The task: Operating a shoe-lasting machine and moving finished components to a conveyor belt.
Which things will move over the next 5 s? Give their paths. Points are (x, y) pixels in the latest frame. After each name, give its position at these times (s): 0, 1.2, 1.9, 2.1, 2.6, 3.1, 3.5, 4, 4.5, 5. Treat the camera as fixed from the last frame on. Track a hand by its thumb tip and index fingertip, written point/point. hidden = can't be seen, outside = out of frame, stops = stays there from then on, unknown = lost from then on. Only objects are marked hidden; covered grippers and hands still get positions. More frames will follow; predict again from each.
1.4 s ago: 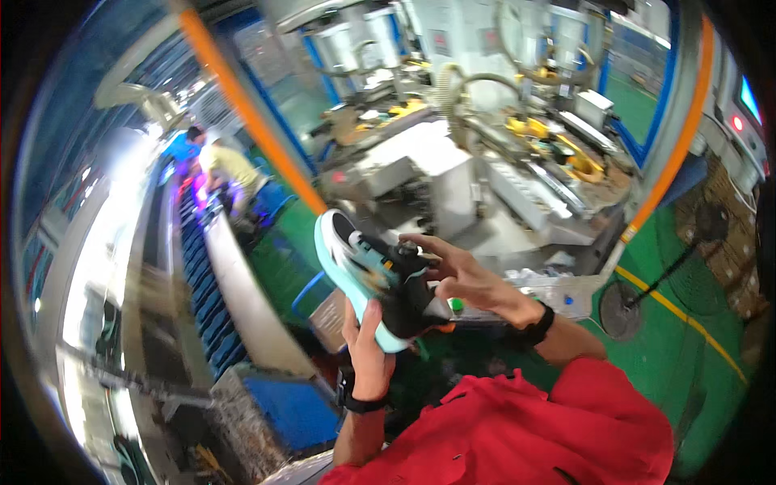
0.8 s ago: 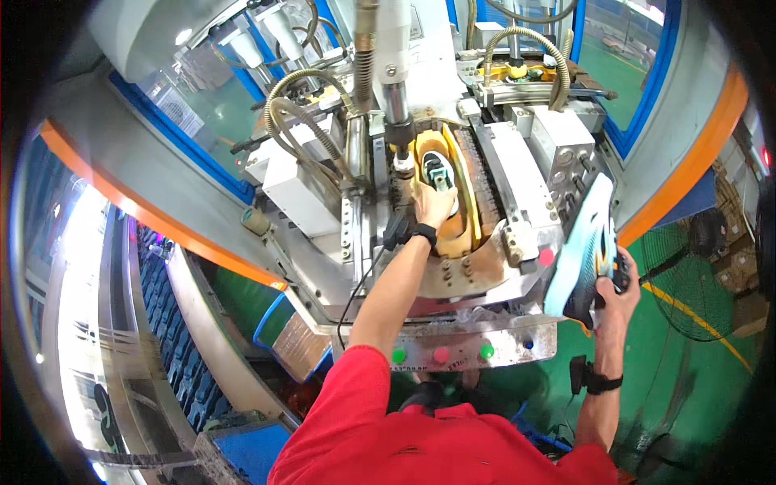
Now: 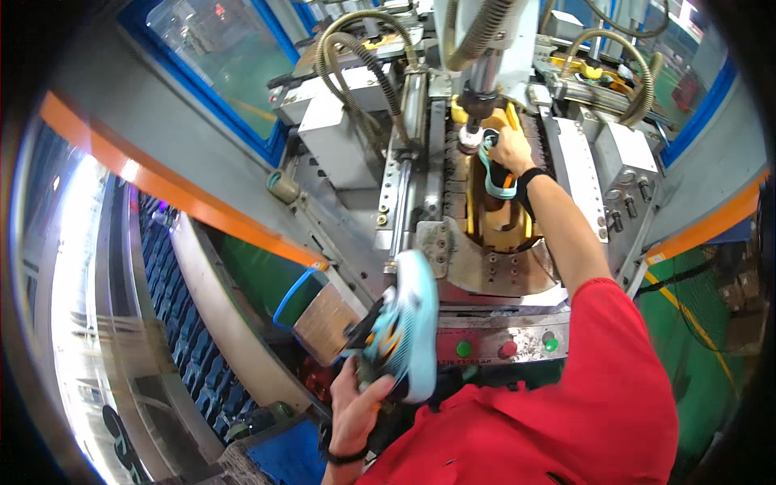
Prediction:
turquoise and black sneaker: (400, 330) outside outside stops
turquoise and black sneaker: hidden hidden hidden hidden hidden outside (586, 283) (652, 259) (525, 163) (484, 158)
turquoise and black sneaker: hidden hidden hidden hidden hidden hidden (617, 220) (503, 152) (493, 258) (341, 428)
left hand: (391, 376)/(379, 345) outside outside outside outside (293, 474)/(277, 442) (543, 284)/(526, 257) (507, 177)/(482, 155) (463, 295)/(457, 272) (355, 450)/(339, 436)
right hand: (497, 148)/(507, 140) (209, 442)/(203, 440) unknown

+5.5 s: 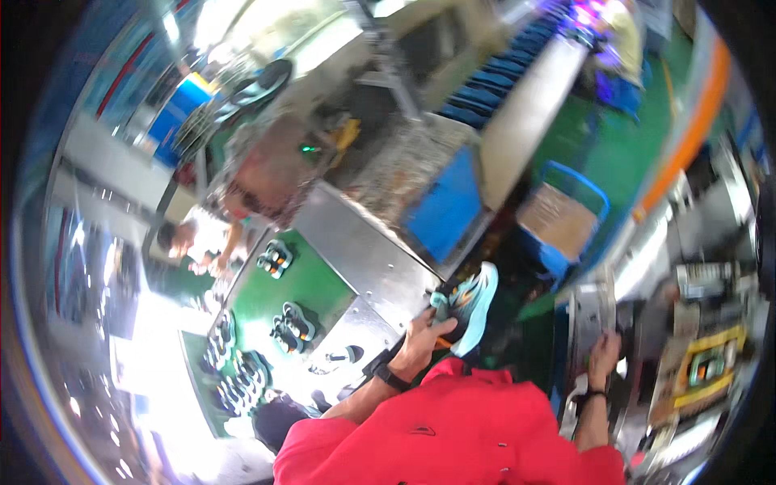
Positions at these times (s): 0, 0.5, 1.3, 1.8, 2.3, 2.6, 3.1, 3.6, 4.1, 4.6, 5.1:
turquoise and black sneaker: (467, 309) (322, 306) (304, 308) hidden hidden hidden hidden hidden hidden (305, 310) (305, 310)
turquoise and black sneaker: hidden (266, 87) (257, 84) (403, 155) (669, 364) (653, 472) outside (707, 386) (706, 363) (706, 363) hidden
turquoise and black sneaker: hidden hidden hidden hidden hidden hidden (709, 388) (716, 359) (593, 265) (456, 313) (319, 270)
left hand: (452, 321)/(451, 308) (335, 305)/(330, 307) (322, 310)/(308, 314) (383, 186)/(434, 189) (642, 371)/(666, 326) (673, 438)/(685, 413) (688, 403)/(701, 377) (670, 346)/(675, 337) (531, 276)/(533, 264) (446, 322)/(449, 313) (332, 280)/(333, 281)
right hand: (605, 339)/(609, 331) (441, 57)/(439, 48) (283, 74)/(259, 49) (406, 122)/(357, 88) (631, 394)/(675, 382) (634, 483)/outside unknown

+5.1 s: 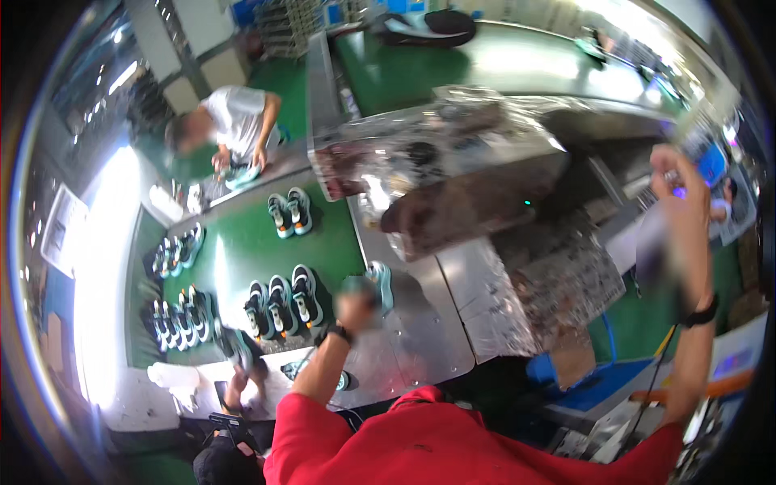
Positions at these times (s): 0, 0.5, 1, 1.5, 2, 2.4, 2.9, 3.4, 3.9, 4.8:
turquoise and black sneaker: (373, 289) (313, 195) hidden hidden hidden hidden hidden hidden hidden (303, 201)
turquoise and black sneaker: (424, 27) (420, 26) (470, 0) (652, 403) outside outside hidden outside outside hidden
turquoise and black sneaker: hidden hidden hidden hidden hidden outside hidden hidden outside (341, 235)
left hand: (368, 294)/(366, 294) (328, 216)/(316, 212) (433, 308)/(443, 308) (639, 389)/(627, 415) outside outside outside (616, 453)/(619, 441) (539, 457)/(538, 448) (347, 248)/(340, 250)
right hand: (658, 179)/(657, 156) (478, 28)/(485, 18) (507, 35)/outside (684, 398)/(708, 380) outside unknown

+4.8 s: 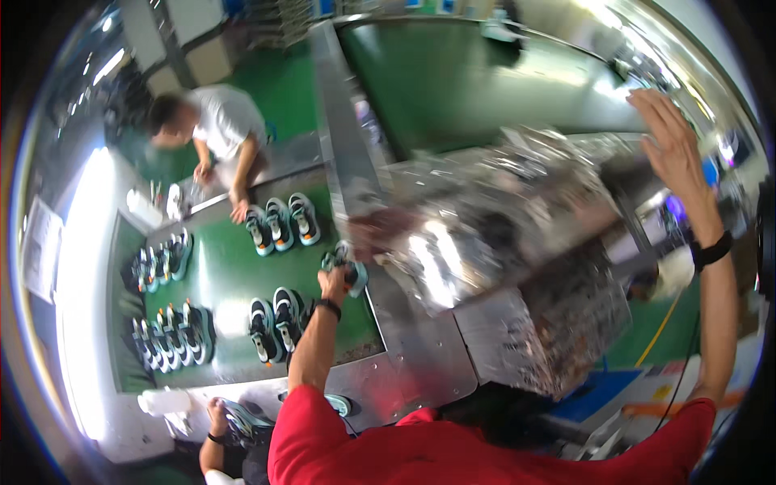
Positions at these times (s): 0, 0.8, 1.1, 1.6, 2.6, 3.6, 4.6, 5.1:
turquoise and black sneaker: hidden hidden hidden hidden outside (599, 458) (371, 293) (337, 201)
turquoise and black sneaker: (347, 268) (306, 211) stops
turquoise and black sneaker: (501, 30) (504, 59) (590, 53) (703, 400) hidden outside hidden hidden
turquoise and black sneaker: hidden hidden hidden hidden hidden hidden (531, 44) (484, 31)
left hand: (343, 267)/(335, 268) (399, 326)/(395, 321) (475, 366)/(480, 353) (648, 411)/(660, 366) outside (579, 469)/(586, 456) (368, 298)/(364, 297) (353, 221)/(331, 213)
right hand: (654, 138)/(636, 101) (518, 63)/(513, 36) (596, 75)/(587, 26) (683, 413)/(722, 381) unknown

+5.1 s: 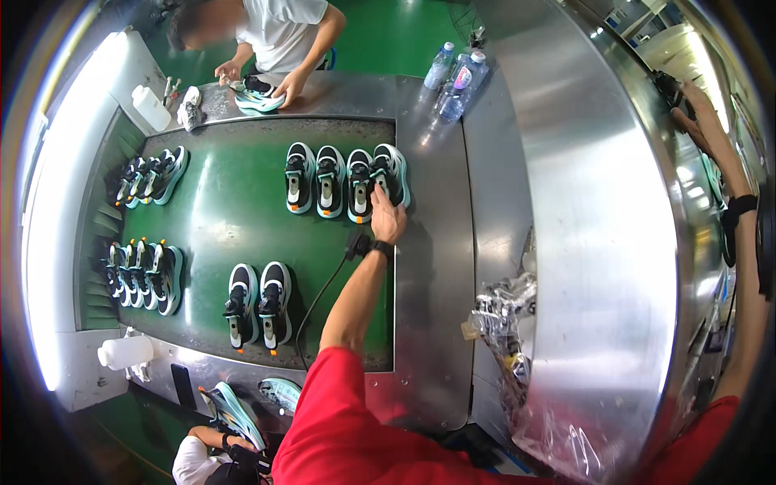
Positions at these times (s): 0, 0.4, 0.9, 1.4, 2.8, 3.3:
turquoise and black sneaker: (669, 92) (669, 97) hidden outside outside outside
left hand: (400, 206)/(375, 186) (415, 347)/(416, 343) (601, 475)/(605, 470) outside outside outside
right hand: (683, 111)/(678, 82) (685, 127)/(692, 106) unknown

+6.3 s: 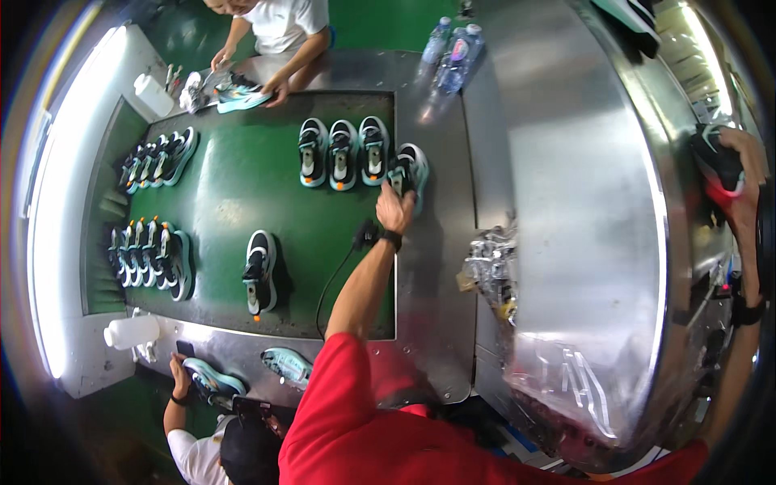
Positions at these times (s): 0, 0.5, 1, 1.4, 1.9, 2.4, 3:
turquoise and black sneaker: (718, 164) hidden outside outside outside outside outside
left hand: (391, 201)/(370, 189) (476, 385)/(481, 376) outside outside outside outside outside

